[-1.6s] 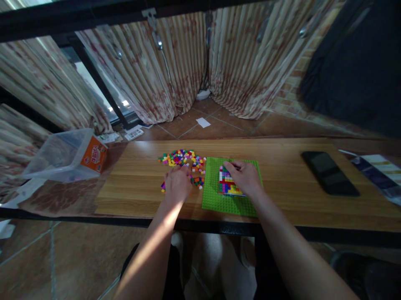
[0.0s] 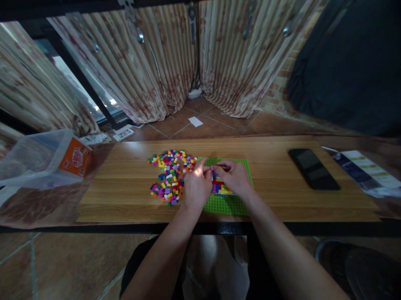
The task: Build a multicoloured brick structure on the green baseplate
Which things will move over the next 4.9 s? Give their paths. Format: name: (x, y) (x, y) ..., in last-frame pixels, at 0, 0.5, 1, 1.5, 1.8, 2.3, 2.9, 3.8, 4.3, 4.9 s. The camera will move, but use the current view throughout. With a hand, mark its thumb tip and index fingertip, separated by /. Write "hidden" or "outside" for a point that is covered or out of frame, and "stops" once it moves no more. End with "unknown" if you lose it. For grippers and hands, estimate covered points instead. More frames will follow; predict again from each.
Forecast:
pile of multicoloured bricks: (170, 175) (170, 175) (170, 175) (170, 175) (170, 175) (164, 170) (163, 170) (173, 181) (172, 182) (170, 183)
left hand: (209, 171)/(208, 157) (209, 171)/(207, 158) (205, 172)/(206, 159) (207, 173)/(209, 157) (213, 181)/(214, 161) (192, 163)/(192, 151) (189, 169)/(191, 173) (184, 148)/(174, 143) (179, 159)/(179, 161) (163, 154)/(163, 148)
right hand: (214, 167)/(213, 167) (213, 167)/(212, 168) (220, 160)/(215, 167) (224, 160)/(217, 167) (228, 157)/(223, 168) (226, 159)/(223, 168) (225, 161)/(223, 168) (222, 161)/(220, 170) stops

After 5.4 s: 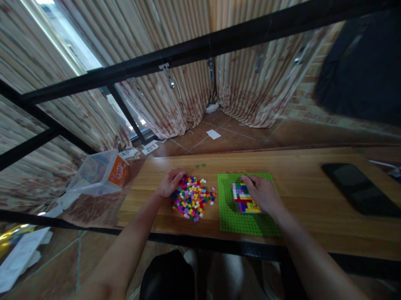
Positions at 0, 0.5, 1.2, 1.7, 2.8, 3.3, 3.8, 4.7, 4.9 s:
left hand: (182, 173)/(188, 175) (166, 180)/(176, 178) (200, 166)/(202, 166) (216, 186)/(220, 183) (239, 193)/(239, 186) (223, 183)/(226, 180) (235, 190)/(235, 188) (241, 198)/(246, 195) (240, 198)/(246, 195)
right hand: (243, 177)/(242, 187) (243, 177)/(242, 189) (242, 177)/(242, 188) (243, 177)/(242, 188) (241, 188)/(235, 192) (252, 181)/(247, 185) (248, 186)/(245, 191) (246, 192)/(243, 191) (243, 194)/(242, 193)

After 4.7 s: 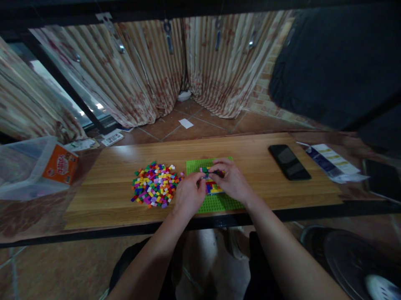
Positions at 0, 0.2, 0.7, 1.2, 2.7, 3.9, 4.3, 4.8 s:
left hand: (206, 180)/(210, 177) (205, 181)/(210, 177) (207, 173)/(209, 179) (209, 174)/(207, 176) (207, 181)/(211, 175) (172, 177)/(176, 173) (172, 178)/(176, 178) (175, 180)/(183, 178)

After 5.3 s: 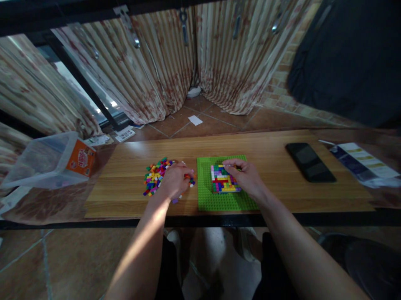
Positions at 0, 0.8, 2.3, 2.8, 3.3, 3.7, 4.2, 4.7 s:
left hand: (187, 179)/(194, 180) (191, 179)/(196, 181) (219, 174)/(225, 174) (220, 174)/(224, 168) (220, 174)/(224, 164) stops

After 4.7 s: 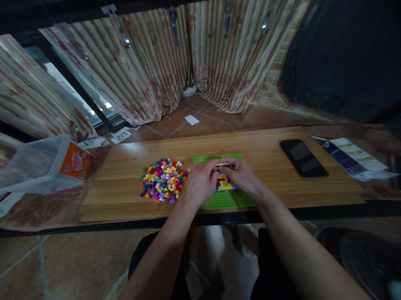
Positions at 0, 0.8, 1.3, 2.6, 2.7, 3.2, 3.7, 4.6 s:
left hand: (215, 173)/(220, 162) (178, 175)/(186, 172) (181, 175)/(186, 173) (215, 173)/(215, 174) (216, 173)/(216, 173) (215, 174)/(216, 173) (214, 173)/(217, 173) (213, 173)/(216, 177)

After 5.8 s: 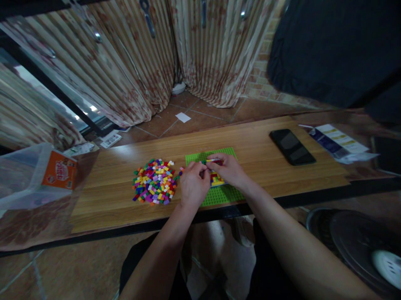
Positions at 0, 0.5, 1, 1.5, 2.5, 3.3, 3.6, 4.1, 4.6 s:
small white brick: hidden hidden hidden hidden (183, 186) (184, 186) (190, 175) (205, 168) (205, 168)
left hand: (205, 170)/(208, 173) (205, 170)/(208, 174) (206, 170)/(208, 173) (206, 170)/(208, 174) (166, 175)/(171, 172) (183, 186)/(182, 189) (189, 177)/(191, 178) (204, 169)/(209, 170) (204, 168)/(206, 161)

